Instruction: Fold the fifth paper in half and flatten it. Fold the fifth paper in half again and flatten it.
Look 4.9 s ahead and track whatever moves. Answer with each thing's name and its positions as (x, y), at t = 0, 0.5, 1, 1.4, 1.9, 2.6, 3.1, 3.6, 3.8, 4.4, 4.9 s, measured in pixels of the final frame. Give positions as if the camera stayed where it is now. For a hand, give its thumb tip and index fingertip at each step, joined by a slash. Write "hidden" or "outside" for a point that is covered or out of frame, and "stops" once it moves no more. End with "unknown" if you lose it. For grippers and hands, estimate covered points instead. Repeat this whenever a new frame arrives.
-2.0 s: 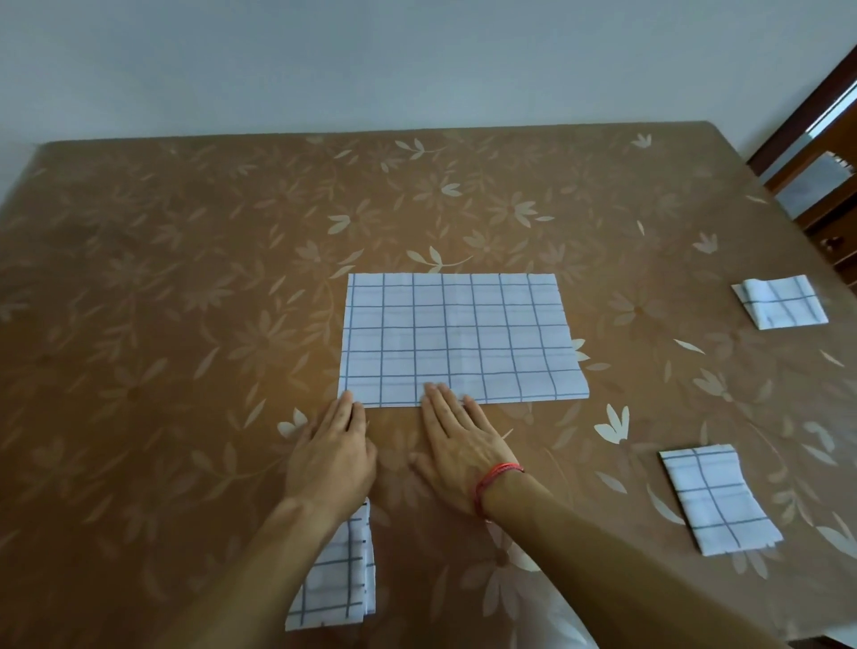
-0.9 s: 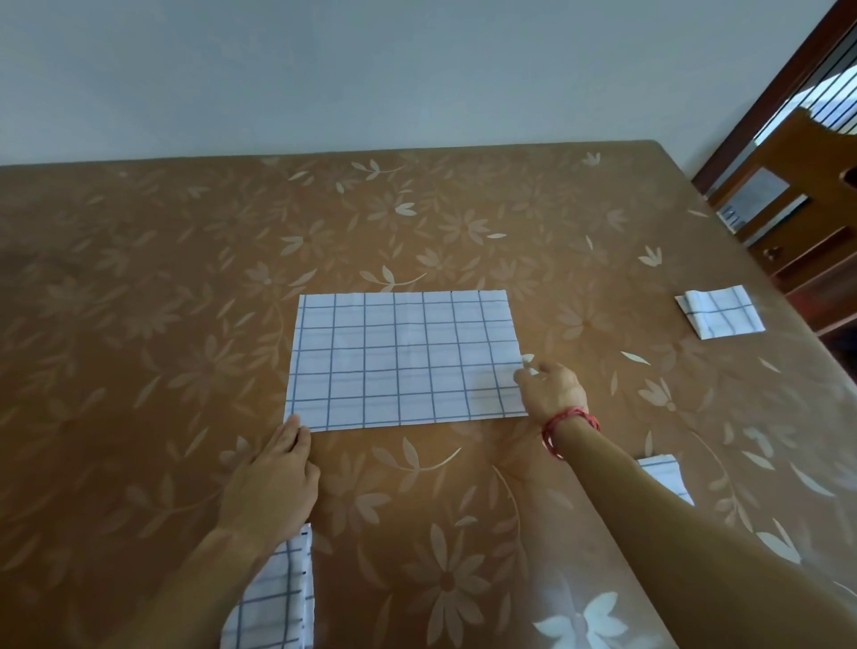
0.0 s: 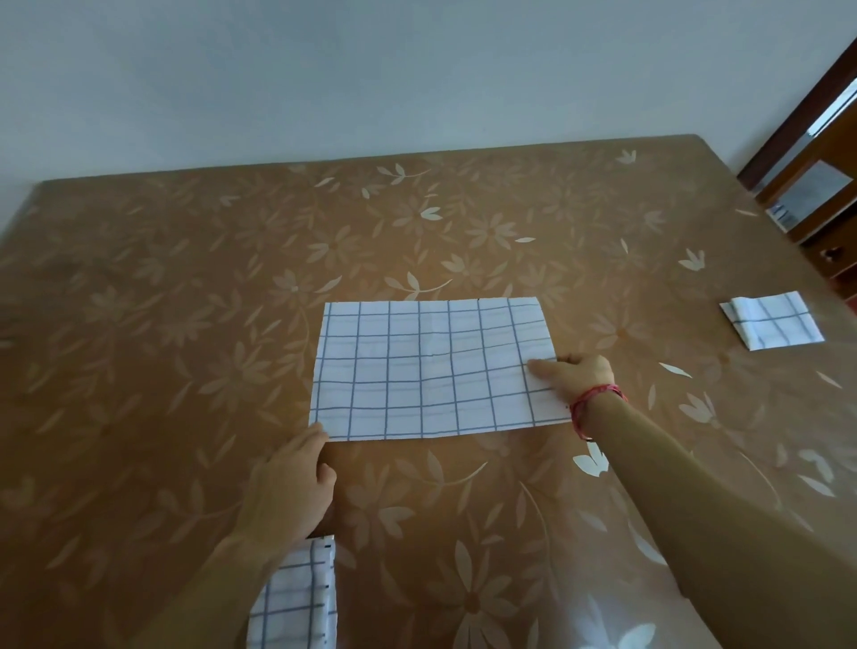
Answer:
white grid-patterned paper napkin: (437, 369) (491, 359) (470, 389) (475, 416) (457, 442) (450, 414) (447, 398) stops
left hand: (323, 459)/(331, 433) (376, 438)/(368, 393) (414, 464)/(419, 400) (384, 484)/(415, 423) (347, 496)/(391, 447) (364, 415)/(355, 448) (378, 425)/(367, 429) (379, 435)/(373, 405) (380, 437)/(375, 405) (431, 487)/(424, 450) (407, 493)/(389, 451)
right hand: (529, 364)/(540, 368) (571, 391)/(579, 399) (490, 458)/(491, 446) (593, 507)/(609, 492) (566, 497)/(537, 469) (528, 416)/(524, 417) (515, 407)/(529, 424) (526, 412)/(536, 425) (524, 406)/(536, 405) (439, 486)/(445, 443) (428, 492)/(437, 448)

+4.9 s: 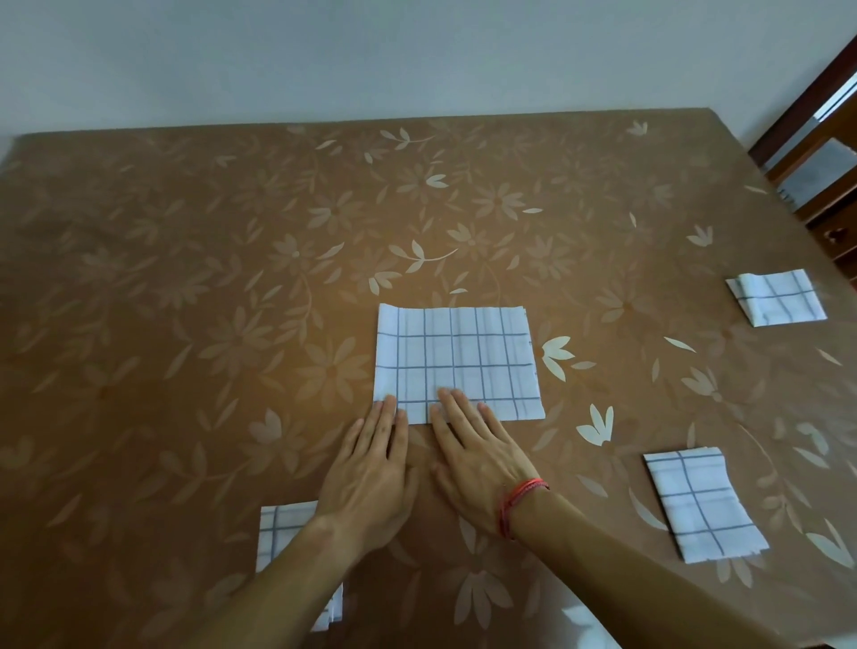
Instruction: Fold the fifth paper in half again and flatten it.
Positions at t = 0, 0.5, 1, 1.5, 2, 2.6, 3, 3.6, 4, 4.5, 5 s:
white grid-patterned paper napkin: (457, 364) (455, 362) (456, 365) (457, 363) (457, 363) (457, 360) (487, 360) (478, 388) (479, 412) (474, 418) (468, 388)
left hand: (413, 458)/(394, 418) (409, 465)/(391, 420) (414, 459)/(395, 398) (413, 454)/(394, 395) (416, 458)/(397, 396) (413, 457)/(395, 392) (417, 425)/(404, 365) (436, 463)/(440, 410) (411, 447)/(439, 404) (406, 464)/(419, 451) (416, 424)/(410, 414)
right hand: (434, 457)/(442, 415) (413, 462)/(417, 417) (523, 463)/(540, 405) (524, 418)/(528, 402) (538, 338)/(540, 355) (512, 344)/(520, 349) (543, 362)/(550, 364) (509, 438)/(505, 427) (572, 469)/(565, 457) (539, 467)/(521, 447) (520, 393)/(531, 401)

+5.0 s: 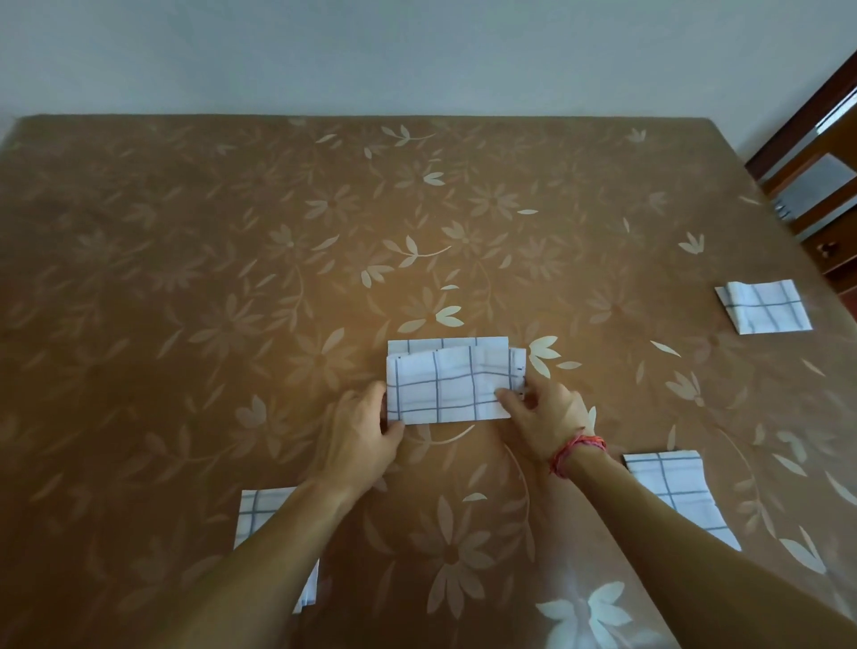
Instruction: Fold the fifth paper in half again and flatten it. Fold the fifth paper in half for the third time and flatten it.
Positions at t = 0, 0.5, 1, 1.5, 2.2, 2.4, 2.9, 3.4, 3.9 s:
white grid-patterned paper napkin: (451, 381) (451, 373) (452, 372) (452, 373) (451, 373) (451, 374) (451, 375) (452, 372) (466, 365)
left hand: (399, 415)/(393, 405) (396, 401)/(386, 360) (399, 391)/(392, 357) (398, 391)/(389, 354) (403, 394)/(389, 356) (403, 395)/(390, 356) (403, 395)/(393, 349) (410, 391)/(394, 340) (421, 409)/(421, 357)
right hand: (504, 389)/(514, 398) (496, 366)/(506, 371) (493, 357)/(512, 339) (407, 384)/(409, 347) (483, 379)/(494, 327) (480, 380)/(492, 326) (470, 373)/(468, 320) (477, 341)/(476, 346) (499, 373)/(506, 373)

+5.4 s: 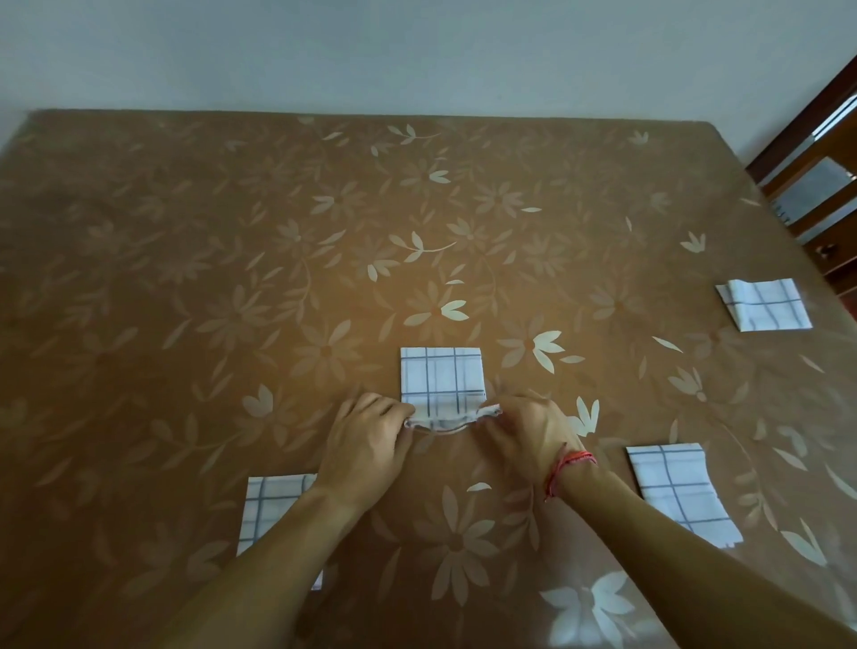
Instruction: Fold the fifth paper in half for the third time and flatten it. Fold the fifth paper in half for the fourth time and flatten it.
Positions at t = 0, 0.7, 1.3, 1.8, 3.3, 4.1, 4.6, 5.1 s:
white grid-patterned paper napkin: (445, 391) (447, 379) (438, 377) (443, 372) (440, 376) (443, 386) (444, 391) (436, 353)
left hand: (406, 429)/(411, 416) (407, 392)/(413, 358) (410, 390)/(408, 359) (403, 387)/(404, 351) (406, 392)/(401, 357) (397, 371)/(412, 326) (404, 370)/(427, 317) (387, 377)/(373, 337)
right hand: (496, 423)/(491, 444) (472, 365)/(477, 362) (427, 365)/(431, 333) (415, 380)/(419, 347) (462, 372)/(474, 330) (459, 376)/(469, 324) (483, 386)/(476, 390) (495, 331)/(511, 359)

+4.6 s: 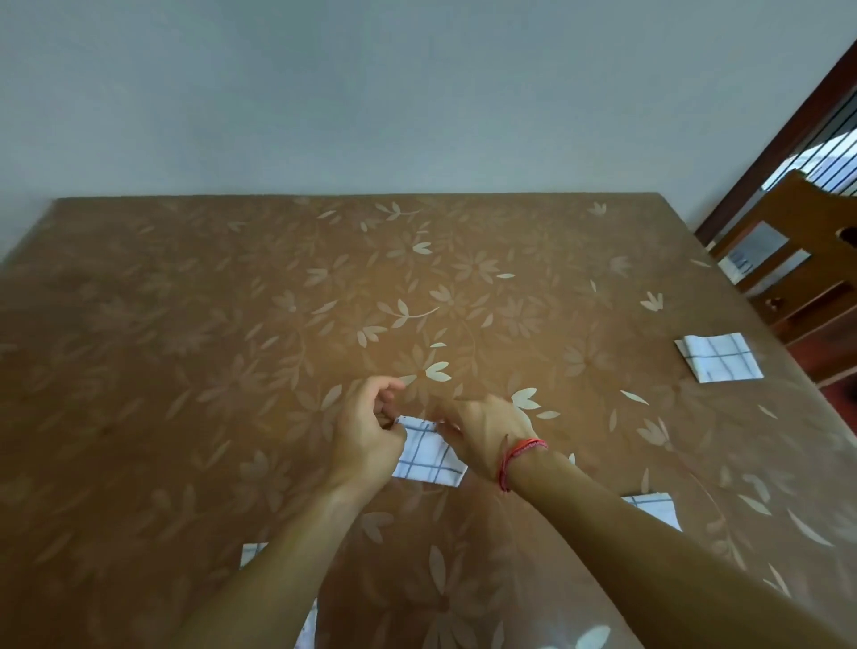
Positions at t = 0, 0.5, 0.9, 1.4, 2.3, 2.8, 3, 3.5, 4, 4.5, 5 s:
white grid-patterned paper napkin: (428, 451) (411, 428) (335, 492) (78, 639) hidden hidden hidden hidden hidden outside outside
left hand: (390, 434)/(410, 386) (372, 449)/(360, 416) (276, 497)/(278, 489) outside unknown
right hand: (466, 444)/(459, 448) (460, 407)/(470, 432) (412, 467)/(391, 465) (158, 549)/(151, 575) unknown

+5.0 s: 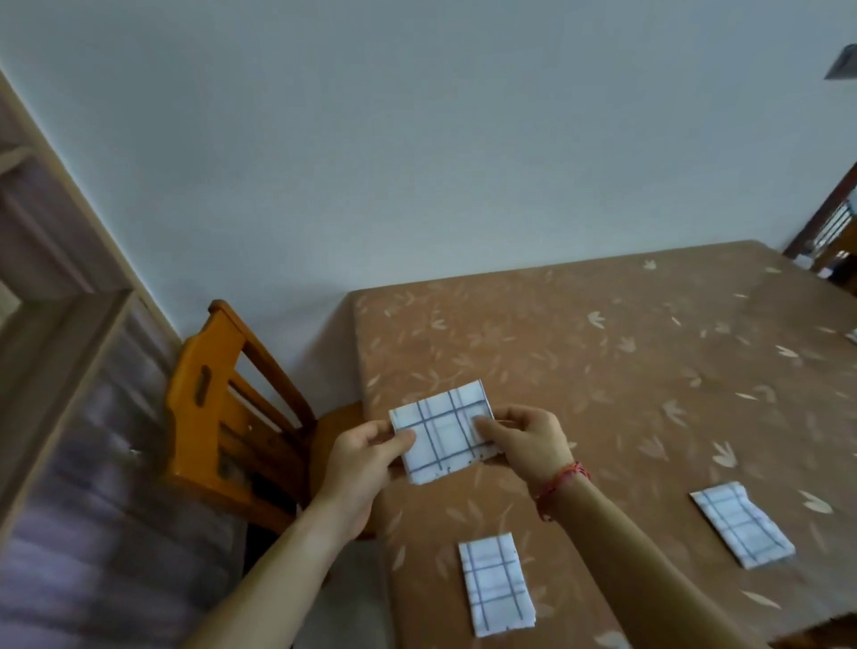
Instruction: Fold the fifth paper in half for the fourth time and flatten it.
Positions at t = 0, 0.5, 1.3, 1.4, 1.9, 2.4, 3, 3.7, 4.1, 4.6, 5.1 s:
white grid-patterned paper napkin: (446, 431) (428, 373) (428, 341) stops
left hand: (413, 432)/(419, 426) (401, 379)/(406, 368) (407, 346)/(407, 338) (406, 344)/(407, 337) (403, 332)/(405, 328) (417, 339)/(422, 328) (411, 347)/(413, 330) (399, 335)/(406, 325) stops
right hand: (475, 423)/(475, 427) (457, 368)/(451, 366) (451, 337)/(446, 334) (450, 335)/(446, 333) (450, 337)/(448, 335) (419, 341)/(420, 325) (429, 341)/(436, 322) (438, 338)/(445, 331) (447, 319)/(450, 340) (448, 312)/(443, 331) (450, 314)/(452, 334)

